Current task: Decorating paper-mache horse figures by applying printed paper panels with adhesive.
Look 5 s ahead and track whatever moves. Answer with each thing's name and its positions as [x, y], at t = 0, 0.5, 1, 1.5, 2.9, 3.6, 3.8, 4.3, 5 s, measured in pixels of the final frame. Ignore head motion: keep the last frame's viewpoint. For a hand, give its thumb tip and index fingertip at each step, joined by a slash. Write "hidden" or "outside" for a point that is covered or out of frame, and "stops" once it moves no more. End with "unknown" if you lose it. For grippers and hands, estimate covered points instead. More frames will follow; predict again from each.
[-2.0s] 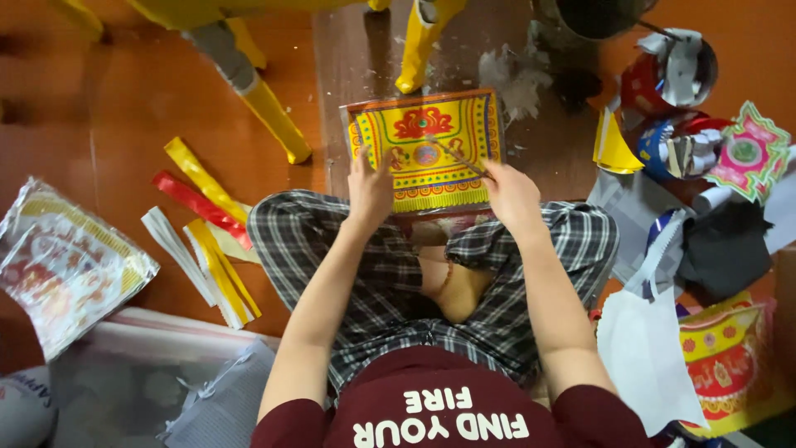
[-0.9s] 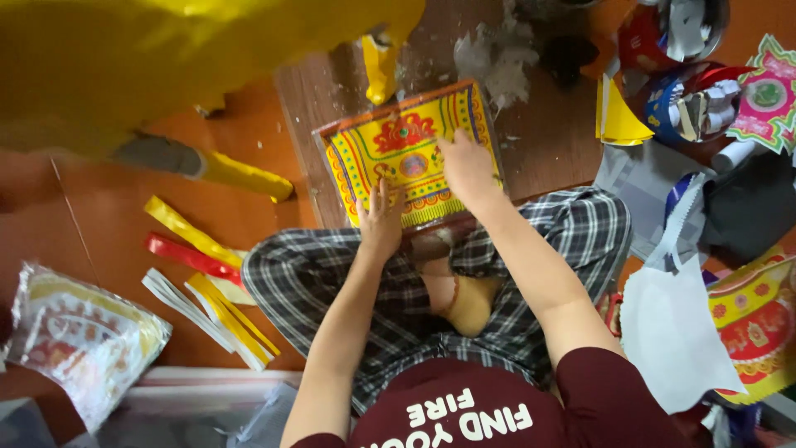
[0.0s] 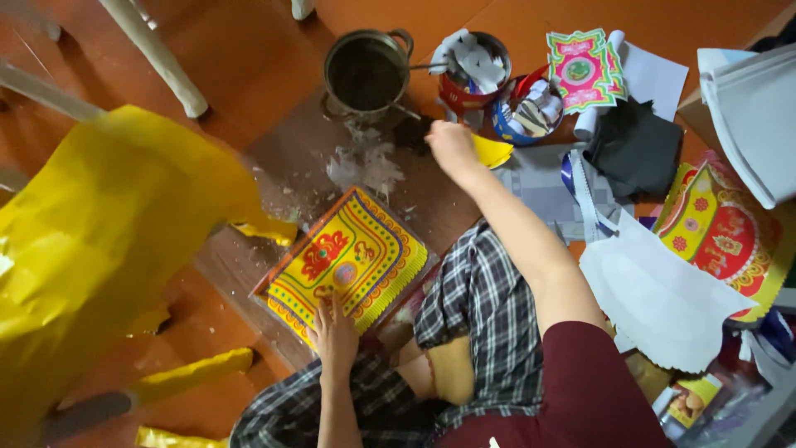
yellow printed saddle panel: [346, 270] [347, 275] [349, 275] [345, 281] [345, 281] [345, 281] [345, 281] [355, 284] [359, 282]
torn white paper scrap: hidden [494, 68] [506, 65] [388, 270] [350, 291] [353, 287] stops
left hand: [350, 320]/[334, 294] [350, 319]/[331, 294] [351, 317]/[331, 294] [359, 292]/[367, 287] [326, 257]/[319, 258] [330, 265]/[326, 252] [354, 272]/[335, 248] [314, 317]/[298, 305] [301, 331]/[299, 324]
right hand: [429, 136]/[435, 138] [480, 82]/[485, 76] [499, 73]/[508, 71] [385, 276]/[375, 246] [378, 308]/[376, 303] [375, 304]/[373, 300] [384, 324]/[367, 310] [390, 330]/[391, 330] [370, 337]/[376, 336]

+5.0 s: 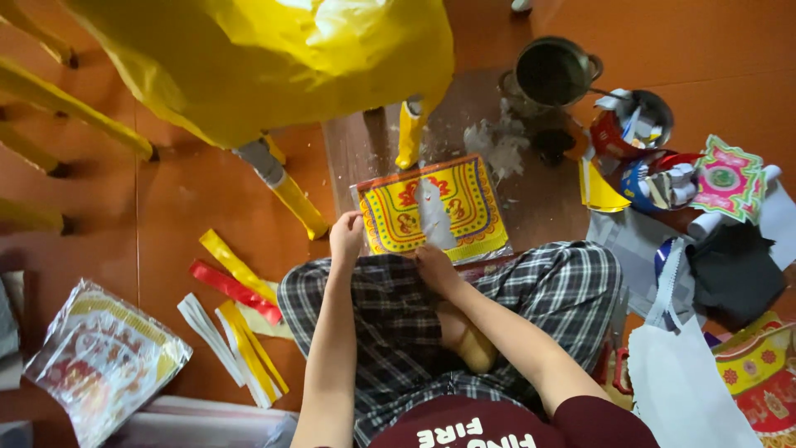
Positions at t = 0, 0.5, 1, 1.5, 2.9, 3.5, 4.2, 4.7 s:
yellow printed saddle panel: [430, 212] [424, 207] [434, 213] [430, 208] [442, 193] [438, 210] [394, 144] [382, 115]
torn white paper scrap: [434, 214] [434, 214] [429, 214] [428, 213] [445, 192] [430, 174] [404, 142] [392, 114]
left hand: [362, 219]/[363, 213] [360, 223]/[356, 221] [386, 228]/[370, 223] [390, 217]/[385, 222] [389, 186]/[380, 180] [399, 207]/[402, 207] [295, 132]/[294, 142] [284, 110]/[271, 125]
right hand: [412, 259]/[416, 262] [405, 258]/[402, 254] [396, 270]/[399, 268] [387, 274]/[382, 260] [419, 245]/[402, 241] [444, 204]/[428, 182] [478, 69]/[480, 72] [472, 46]/[472, 55]

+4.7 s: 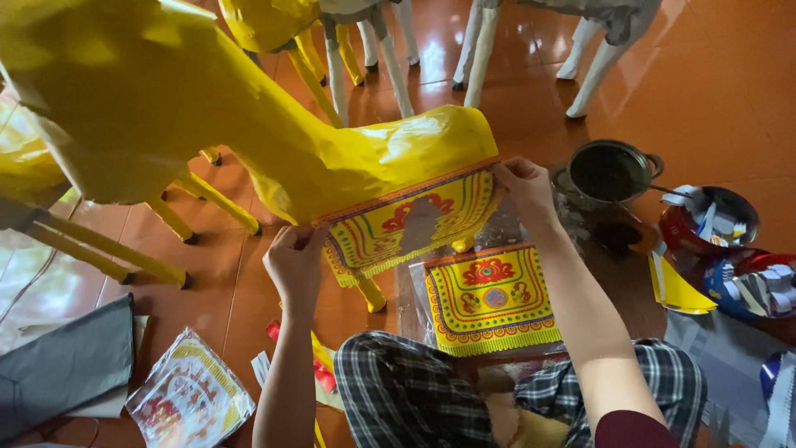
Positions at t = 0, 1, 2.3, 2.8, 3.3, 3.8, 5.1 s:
yellow printed saddle panel: [414, 224] [417, 221] [396, 231] [395, 229] [404, 238] stops
torn white paper scrap: [419, 225] [417, 226] hidden hidden [390, 243] stops
yellow paper-mache horse: [317, 156] [317, 156] [317, 156] [317, 156] [317, 156] [325, 187] [352, 177]
left hand: [327, 226]/[317, 237] [347, 219]/[345, 216] [440, 150]/[408, 132] [441, 154]/[417, 117] [268, 240]/[224, 226] [303, 214]/[246, 191] [231, 399]/[231, 400]
right hand: [494, 166]/[495, 173] [482, 165]/[489, 170] [498, 160]/[495, 159] [496, 171]/[491, 167] [573, 315]/[565, 314] [568, 299]/[561, 298] [576, 309]/[579, 314]

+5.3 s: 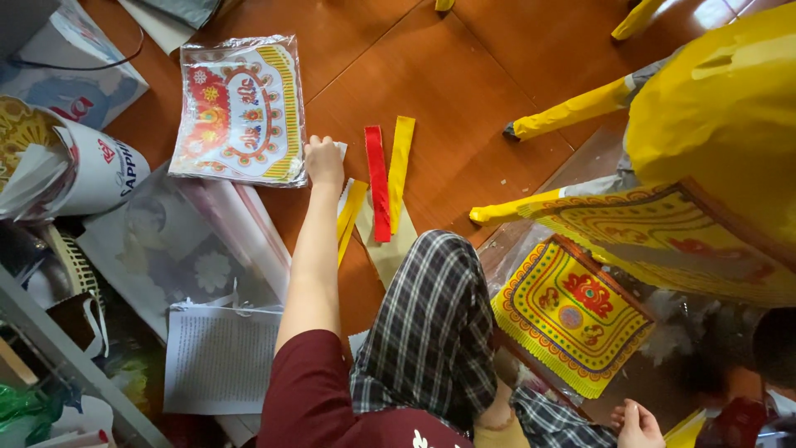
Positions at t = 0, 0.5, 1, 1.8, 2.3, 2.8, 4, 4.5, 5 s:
yellow paper-mache horse: [721, 124] [721, 124] [721, 124] [721, 124] [721, 124] [721, 124] [668, 128] [598, 96] [598, 96]
long white paper strip: [341, 153] [341, 147] [385, 166] [611, 261] [712, 342] outside outside hidden hidden
left hand: [329, 150]/[329, 149] [330, 147]/[333, 146] [317, 138]/[313, 140] [707, 229]/[718, 218] [775, 307]/[778, 282] outside outside [528, 274]/[550, 261] [497, 256]/[495, 249]
right hand: [635, 399]/[629, 401] [631, 396]/[625, 396] [612, 391]/[605, 388] [699, 330]/[710, 328] outside outside outside [626, 391]/[615, 383] outside

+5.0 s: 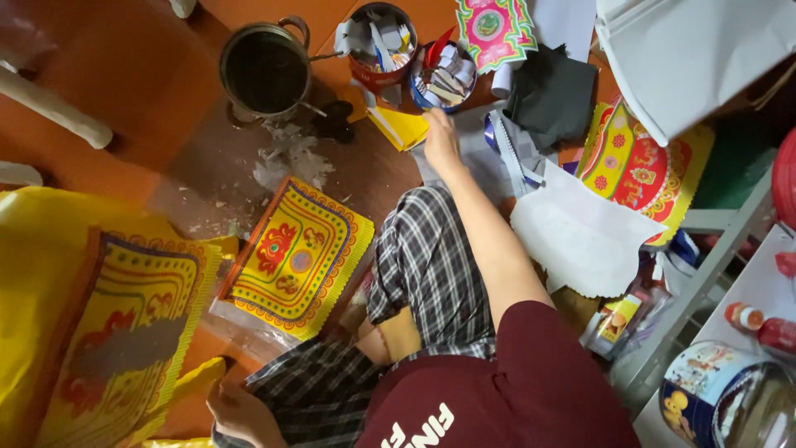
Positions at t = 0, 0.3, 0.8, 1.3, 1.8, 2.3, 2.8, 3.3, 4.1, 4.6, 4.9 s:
small paper eye cutout: hidden hidden hidden hidden hidden hidden hidden hidden [377, 150] [364, 170] [336, 188]
small paper eye cutout: hidden hidden hidden hidden hidden hidden hidden hidden [382, 158] [370, 178] [366, 173]
left hand: [221, 385]/[219, 381] [216, 383]/[222, 386] [212, 380]/[227, 389] [211, 379]/[221, 384] [213, 379]/[224, 383] [212, 379]/[220, 379] [209, 379]/[221, 380] [212, 378]/[218, 377] [209, 376]/[214, 374] [203, 371]/[212, 378] [285, 325]/[271, 313]
right hand: [430, 129]/[423, 116] [437, 122]/[428, 108] [424, 80]/[425, 83] [436, 91]/[434, 89] [433, 95]/[433, 88] [436, 85]/[433, 82] [432, 91]/[430, 91] [442, 87]/[439, 84] [383, 135]/[380, 134] [365, 155]/[362, 155] [324, 239]/[314, 236]

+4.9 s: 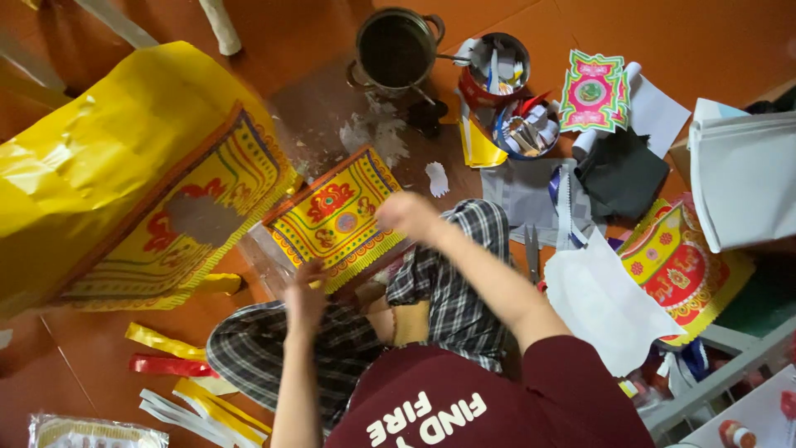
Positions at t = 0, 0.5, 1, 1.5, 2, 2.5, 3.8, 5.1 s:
small paper eye cutout: [409, 182] [361, 193] [361, 162] [360, 124] [278, 205] outside hidden outside
red paper strip: [172, 366] [172, 366] [172, 366] [172, 366] [172, 366] [172, 366] [172, 366] [191, 399]
left hand: [322, 277]/[315, 262] [334, 255]/[325, 246] [324, 270]/[325, 265] [298, 226]/[293, 219] [182, 292]/[173, 302] outside outside [182, 377]/[177, 379]
right hand: [386, 217]/[378, 211] [363, 189]/[351, 179] [375, 87]/[373, 77] [356, 126]/[327, 104] [216, 303]/[177, 289] outside [231, 205]/[227, 199] [435, 204]/[429, 200]

